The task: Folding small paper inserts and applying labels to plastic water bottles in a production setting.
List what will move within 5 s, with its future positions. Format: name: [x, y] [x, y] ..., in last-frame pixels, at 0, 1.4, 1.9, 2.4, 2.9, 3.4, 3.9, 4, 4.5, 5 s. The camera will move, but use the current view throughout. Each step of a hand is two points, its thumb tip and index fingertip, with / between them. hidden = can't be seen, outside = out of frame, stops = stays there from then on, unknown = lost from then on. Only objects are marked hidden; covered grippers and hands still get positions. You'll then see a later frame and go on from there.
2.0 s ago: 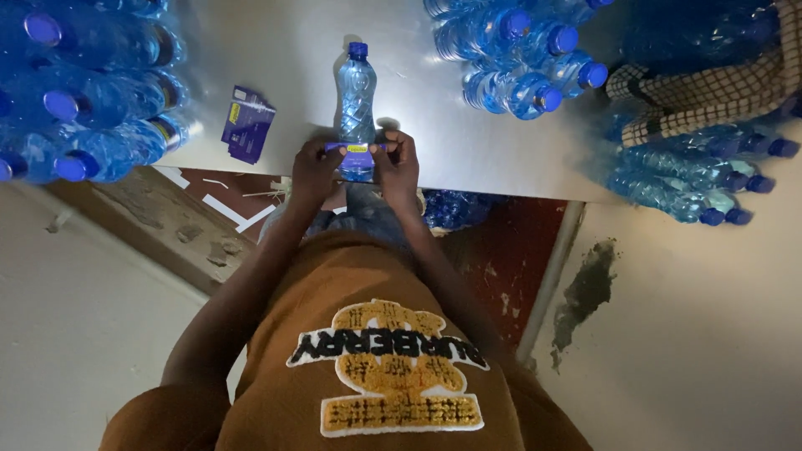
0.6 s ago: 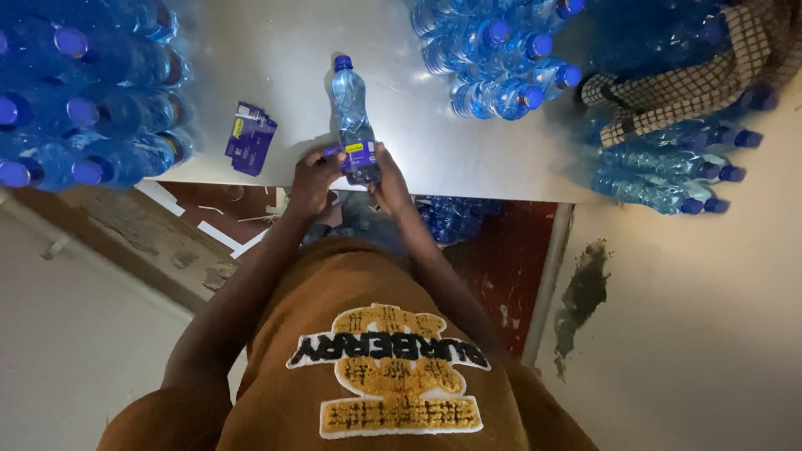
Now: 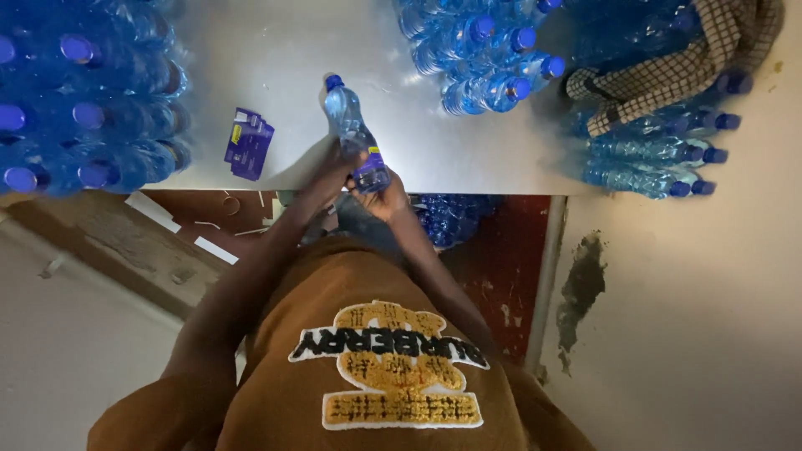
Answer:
blue plastic water bottle: [353, 132] outside outside stops
purple bottle label: hidden hidden hidden [251, 147] [302, 140] [307, 133] [329, 153] [333, 154] [317, 183] [316, 185]
left hand: [369, 146]/[368, 144] outside [249, 68]/[188, 36] [229, 130]/[218, 112] [292, 111]/[280, 105] [316, 144]/[300, 125] [337, 163]/[320, 145] [332, 158]/[322, 148] [310, 166]/[296, 145] [307, 166]/[302, 150]
right hand: [375, 161]/[357, 165] [361, 164]/[360, 155] [272, 146]/[283, 151] [266, 112]/[262, 139] [330, 126]/[318, 108] [312, 144]/[306, 155] [341, 164]/[326, 163] [338, 163]/[327, 166] [333, 191]/[325, 197] [341, 183]/[340, 194]

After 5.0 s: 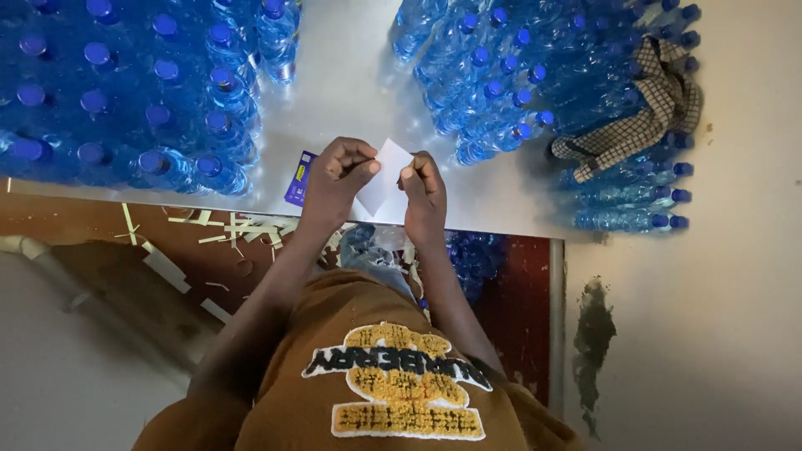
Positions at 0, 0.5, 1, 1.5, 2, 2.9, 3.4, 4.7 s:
blue plastic water bottle: [489, 144] [489, 144] [489, 144] [489, 144] [489, 144] [489, 144] [494, 150] [411, 171]
purple bottle label: [383, 174] [391, 180] [307, 125] [369, 169] [385, 182] [535, 203] [502, 206] [405, 208]
white label backing paper: hidden [387, 186] [343, 219] hidden hidden hidden hidden hidden
left hand: [377, 161]/[372, 151] [386, 170]/[387, 178] [281, 114]/[288, 115] [384, 171]/[370, 155] [379, 157]/[381, 156] [409, 228]/[405, 219] [488, 167]/[487, 140] [404, 192]/[393, 196]
right hand: [407, 167]/[403, 180] [403, 166]/[395, 168] [368, 218]/[369, 199] [380, 170]/[375, 169] [407, 174]/[404, 171] [549, 224]/[541, 217] [509, 224]/[510, 228] [415, 206]/[422, 204]

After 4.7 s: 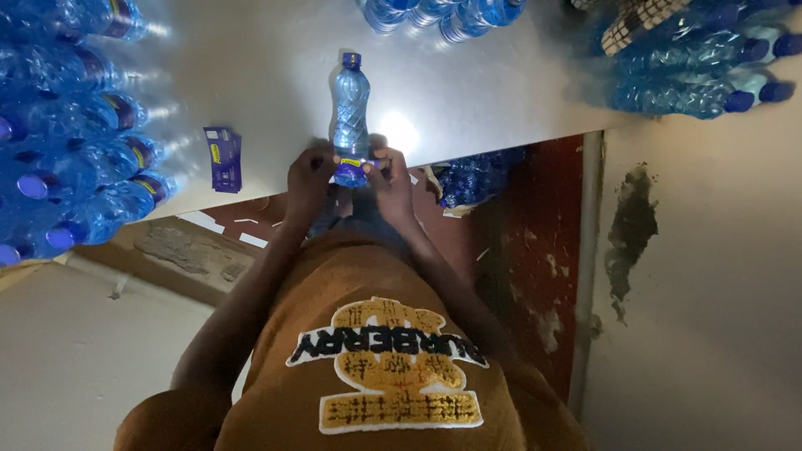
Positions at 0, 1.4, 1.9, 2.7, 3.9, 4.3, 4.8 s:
blue plastic water bottle: [350, 119] [350, 119] [342, 121] [343, 144] [90, 91] [61, 110] [61, 110]
left hand: [344, 153]/[337, 153] [340, 149]/[329, 143] [344, 147]/[340, 136] [352, 152]/[364, 135] [179, 85]/[129, 94] [201, 146]/[178, 135] [232, 130]/[230, 110]
right hand: [364, 164]/[376, 153] [359, 147]/[373, 136] [375, 138]/[369, 132] [378, 143]/[362, 151] [274, 175]/[280, 158] [240, 127]/[244, 124] [255, 142]/[253, 114]

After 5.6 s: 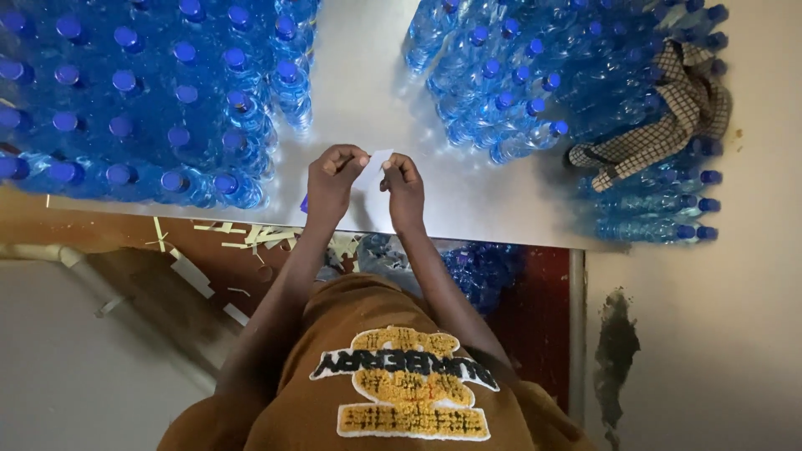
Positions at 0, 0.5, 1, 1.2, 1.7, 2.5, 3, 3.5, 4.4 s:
purple bottle label: [372, 170] [386, 167] [382, 161] [379, 162] [385, 174] [335, 152] [393, 181] [429, 181] [453, 204]
white label backing paper: hidden hidden hidden hidden [389, 180] [354, 262] hidden hidden hidden
left hand: [366, 155]/[363, 153] [383, 167]/[381, 166] [382, 170]/[377, 169] [369, 167]/[371, 167] [375, 175]/[373, 181] [317, 145]/[320, 140] [380, 168]/[388, 164] [377, 164]/[380, 169] [453, 162]/[415, 149]
right hand: [387, 164]/[383, 163] [373, 174]/[382, 155] [382, 171]/[393, 151] [388, 171]/[393, 155] [384, 176]/[399, 156] [370, 247]/[372, 229] [406, 177]/[401, 175] [455, 199]/[445, 197] [466, 209]/[477, 197]

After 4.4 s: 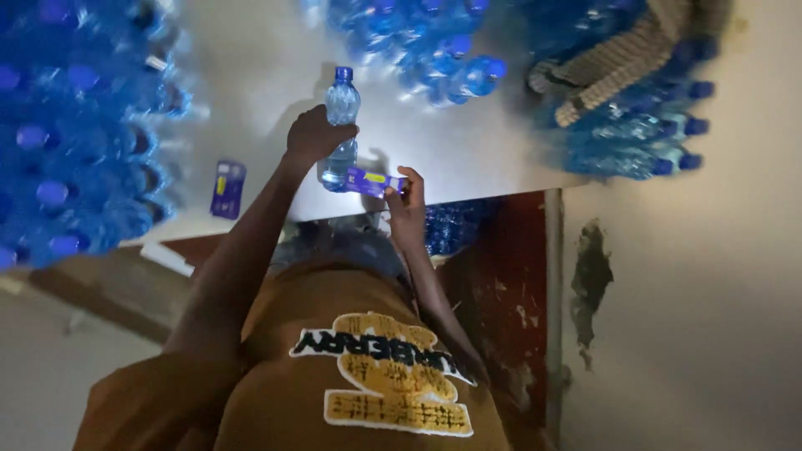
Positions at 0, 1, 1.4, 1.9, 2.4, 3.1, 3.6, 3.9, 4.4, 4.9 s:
blue plastic water bottle: [338, 129] [312, 146] [312, 146] [310, 143] [327, 143] [179, 142] [137, 127] [129, 130] stops
purple bottle label: [373, 183] [319, 184] [316, 187] [320, 178] [334, 160] [244, 185] hidden hidden hidden hidden
purple bottle label: hidden hidden hidden hidden hidden hidden hidden hidden [235, 181] [212, 175]
left hand: [371, 124]/[330, 107] [321, 175]/[315, 178] [309, 179]/[303, 182] [307, 169]/[300, 170] [306, 136]/[336, 145] [242, 174]/[200, 143] [193, 134]/[130, 133] [191, 141]/[125, 141] [192, 180]/[177, 165] [203, 177]/[199, 163]
right hand: [389, 187]/[403, 168] [331, 172]/[344, 158] [330, 178]/[340, 167] [340, 160]/[330, 163] [339, 181]/[328, 184] [345, 179]/[337, 176] [307, 194]/[304, 208] [233, 172]/[242, 176] [235, 164]/[241, 150] [232, 161]/[232, 159]

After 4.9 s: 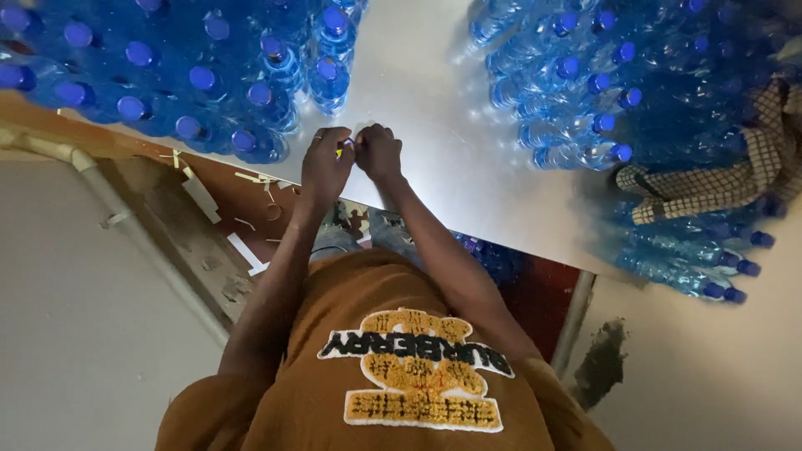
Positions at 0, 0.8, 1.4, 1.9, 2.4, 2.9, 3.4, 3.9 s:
purple bottle label: [343, 148] [380, 146] [376, 133] [415, 166] [419, 170] [417, 158] [453, 136] [486, 223]
left hand: [348, 146]/[349, 133] [381, 130]/[372, 123] [361, 125]/[365, 133] [415, 158]/[418, 156] [412, 160]/[419, 159] [387, 142]/[397, 138] [449, 175]/[449, 146] [533, 100]/[509, 62]
right hand: [356, 143]/[357, 142] [398, 144]/[393, 141] [421, 142]/[415, 146] [427, 164]/[420, 163] [436, 171]/[423, 166] [448, 175]/[436, 174] [460, 166]/[460, 169] [504, 233]/[505, 234]

